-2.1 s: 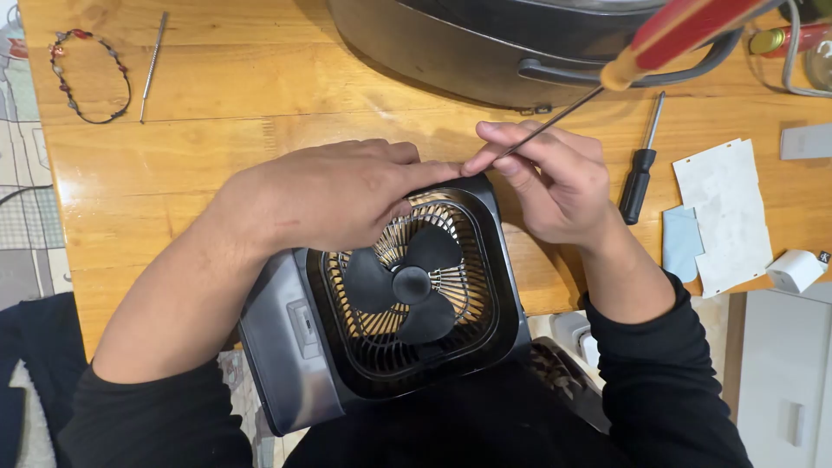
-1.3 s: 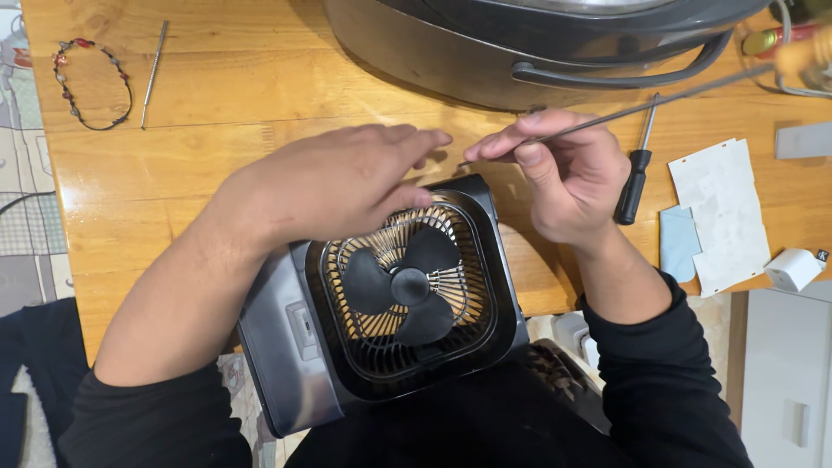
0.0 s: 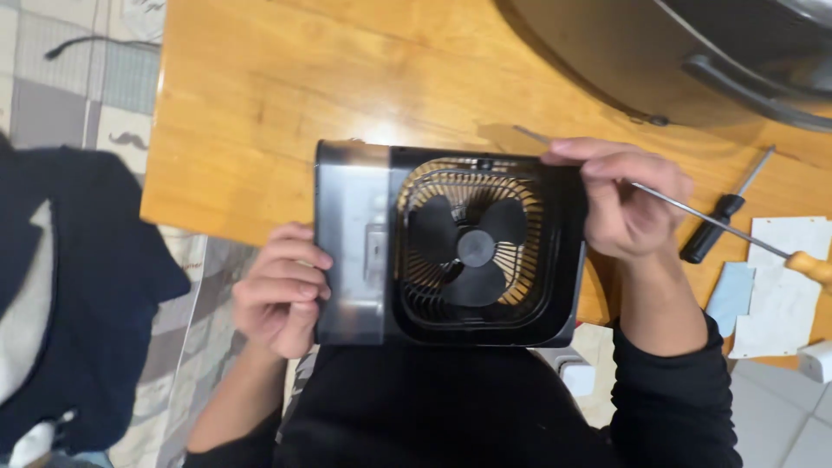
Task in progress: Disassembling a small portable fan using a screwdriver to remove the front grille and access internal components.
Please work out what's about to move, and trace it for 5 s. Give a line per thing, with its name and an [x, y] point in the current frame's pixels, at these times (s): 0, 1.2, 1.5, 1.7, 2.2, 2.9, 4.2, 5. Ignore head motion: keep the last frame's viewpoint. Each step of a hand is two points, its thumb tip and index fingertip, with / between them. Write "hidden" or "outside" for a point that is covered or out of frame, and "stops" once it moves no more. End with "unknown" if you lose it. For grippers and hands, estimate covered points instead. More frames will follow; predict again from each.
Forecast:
small black portable fan with translucent tank: [449, 246] [468, 252] [469, 250] [470, 250] [468, 250] [470, 249] [477, 255] [477, 255]
long screwdriver with red and yellow handle: [741, 234] [612, 237] [600, 221] [581, 212] [572, 211] [616, 193] [706, 63] [630, 109]
black rounded plastic lid: [317, 234] [325, 311] [328, 326] [353, 142] [326, 224] [302, 129] stops
left hand: [308, 301]/[309, 296] [346, 145]/[344, 144] [355, 153]/[354, 154] [350, 151]/[354, 139] [285, 156]/[285, 160] [265, 45]/[262, 48] [507, 161]/[539, 145] [502, 167]/[545, 131]
right hand: [593, 167]/[586, 170] [585, 169]/[565, 169] [569, 171]/[560, 167] [587, 167]/[562, 161] [585, 165]/[560, 159] [589, 159]/[570, 160] [566, 131]/[591, 111] [529, 149]/[527, 144]

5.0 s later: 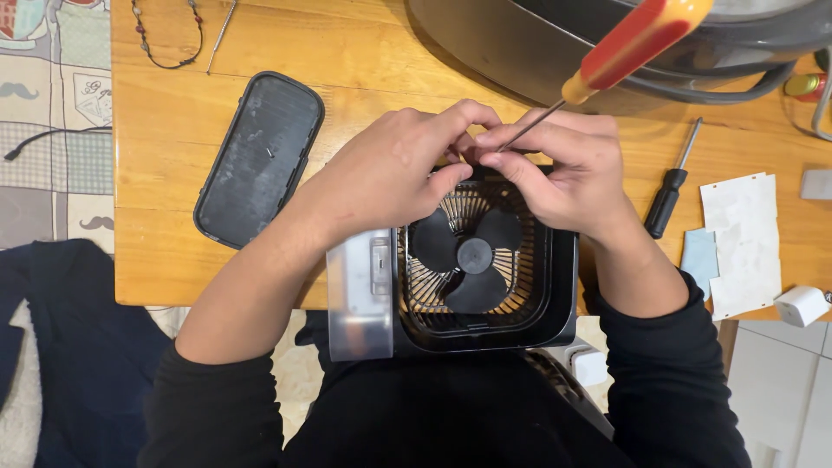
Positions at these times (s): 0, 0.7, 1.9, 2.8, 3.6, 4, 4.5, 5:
long screwdriver with red and yellow handle: [569, 97] [572, 107] [559, 127] [561, 126] [568, 128] [555, 123] [580, 114] [572, 119]
left hand: [462, 170]/[496, 130] [463, 173]/[497, 129] [459, 170]/[496, 128] [461, 172]/[497, 130] [462, 171]/[497, 130] [556, 172]/[576, 112] [637, 110]/[714, 55] [597, 112]/[656, 70]
right hand: [484, 149]/[481, 145] [481, 157]/[484, 148] [488, 158]/[483, 159] [487, 159]/[483, 158] [488, 160]/[481, 158] [507, 158]/[479, 156] [510, 143]/[486, 142] [505, 148]/[492, 149]

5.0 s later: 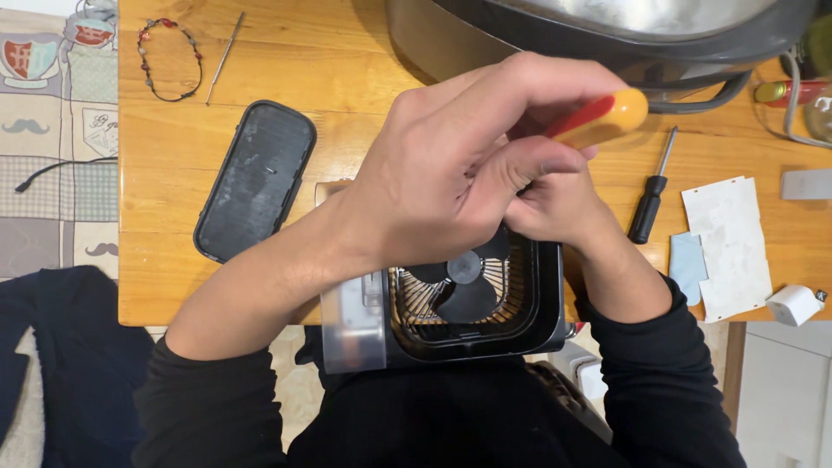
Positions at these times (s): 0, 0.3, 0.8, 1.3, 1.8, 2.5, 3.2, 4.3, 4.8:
long screwdriver with red and yellow handle: [554, 135] [546, 142] [546, 140] [544, 141] [551, 129] [540, 140] [541, 125] [546, 124] [542, 133]
left hand: [564, 130]/[609, 93] [579, 151]/[581, 112] [581, 147]/[631, 91] [602, 153]/[638, 91] [586, 128]/[669, 66] [600, 148]/[641, 66] [515, 143]/[563, 116] [540, 151]/[515, 145] [534, 160]/[498, 145]
right hand: [496, 164]/[484, 165] [498, 168]/[486, 168] [497, 170]/[488, 172] [497, 171]/[490, 174] [501, 168]/[496, 171] [499, 159]/[496, 168] [491, 160]/[509, 179] [494, 168]/[494, 175] [496, 164]/[489, 175]

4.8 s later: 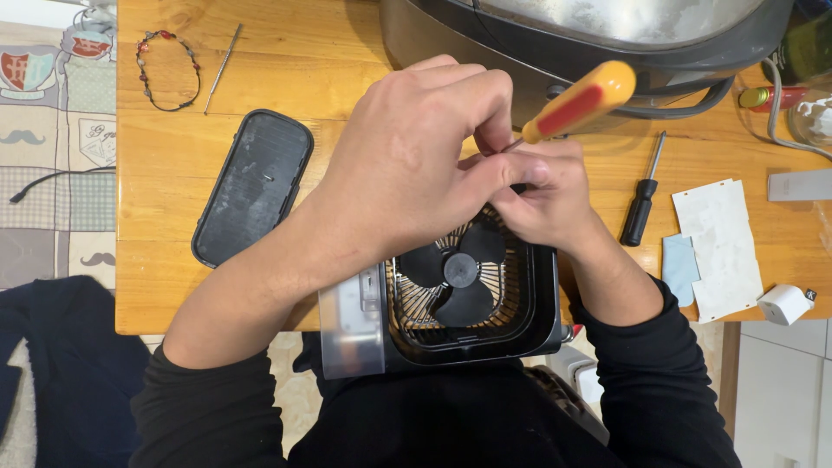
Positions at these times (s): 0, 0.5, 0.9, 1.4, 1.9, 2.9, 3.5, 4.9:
long screwdriver with red and yellow handle: [529, 135] [524, 130] [538, 104] [577, 79] [626, 62] [732, 96] [659, 94] [422, 146]
left hand: [521, 161]/[485, 147] [528, 165]/[482, 147] [503, 145]/[495, 136] [510, 157]/[492, 131] [489, 142]/[487, 129] [442, 148]/[468, 137] [252, 173]/[251, 176] [388, 182]/[389, 163]
right hand: [486, 167]/[480, 178] [478, 169]/[526, 196] [479, 164]/[476, 171] [486, 164]/[473, 159] [489, 155]/[486, 147] [554, 133]/[547, 119] [528, 133]/[533, 122] [384, 185]/[372, 165]

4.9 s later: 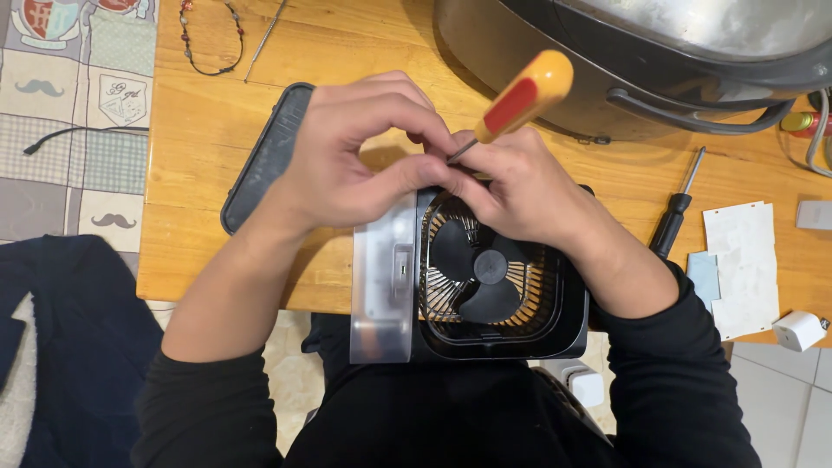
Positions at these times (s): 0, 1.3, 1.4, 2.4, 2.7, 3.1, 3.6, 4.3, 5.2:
long screwdriver with red and yellow handle: [482, 135] [462, 119] [457, 121] [456, 94] [465, 86] [449, 98] [441, 116] stops
left hand: [453, 168]/[452, 149] [461, 147]/[451, 137] [463, 151]/[468, 110] [512, 104]/[572, 45] [484, 122]/[541, 67] [488, 125]/[548, 71] [443, 129]/[502, 83] [466, 131]/[465, 131] [466, 149]/[415, 149]
right hand: [431, 172]/[421, 150] [434, 177]/[430, 172] [432, 179]/[429, 176] [440, 171]/[447, 181] [427, 174]/[421, 175] [435, 179]/[451, 193] [436, 179]/[416, 172] [436, 172]/[418, 172] [424, 179]/[418, 178]

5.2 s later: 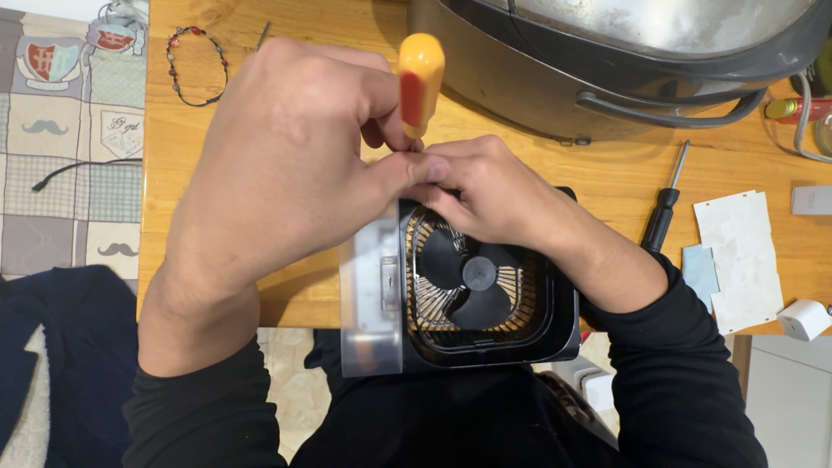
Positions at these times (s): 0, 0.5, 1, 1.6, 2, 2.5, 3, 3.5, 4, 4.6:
long screwdriver with red and yellow handle: [415, 129] [411, 123] [413, 124] [409, 128] [417, 130] [405, 124] [421, 145] [414, 136] [444, 138] [412, 193]
left hand: [439, 160]/[387, 164] [414, 143]/[395, 152] [436, 155]/[376, 163] [447, 156]/[370, 165] [440, 156]/[382, 165] [412, 154]/[403, 155] [424, 168]/[380, 171] [456, 155]/[379, 156] [420, 154]/[395, 172] [338, 73]/[306, 47]
right hand: [406, 191]/[401, 190] [411, 188]/[412, 188] [418, 190]/[404, 192] [427, 192]/[426, 203] [419, 183]/[430, 192] [423, 188]/[408, 190] [421, 186]/[400, 156] [406, 158]/[443, 171] [435, 173]/[426, 89] [432, 114]/[416, 109]

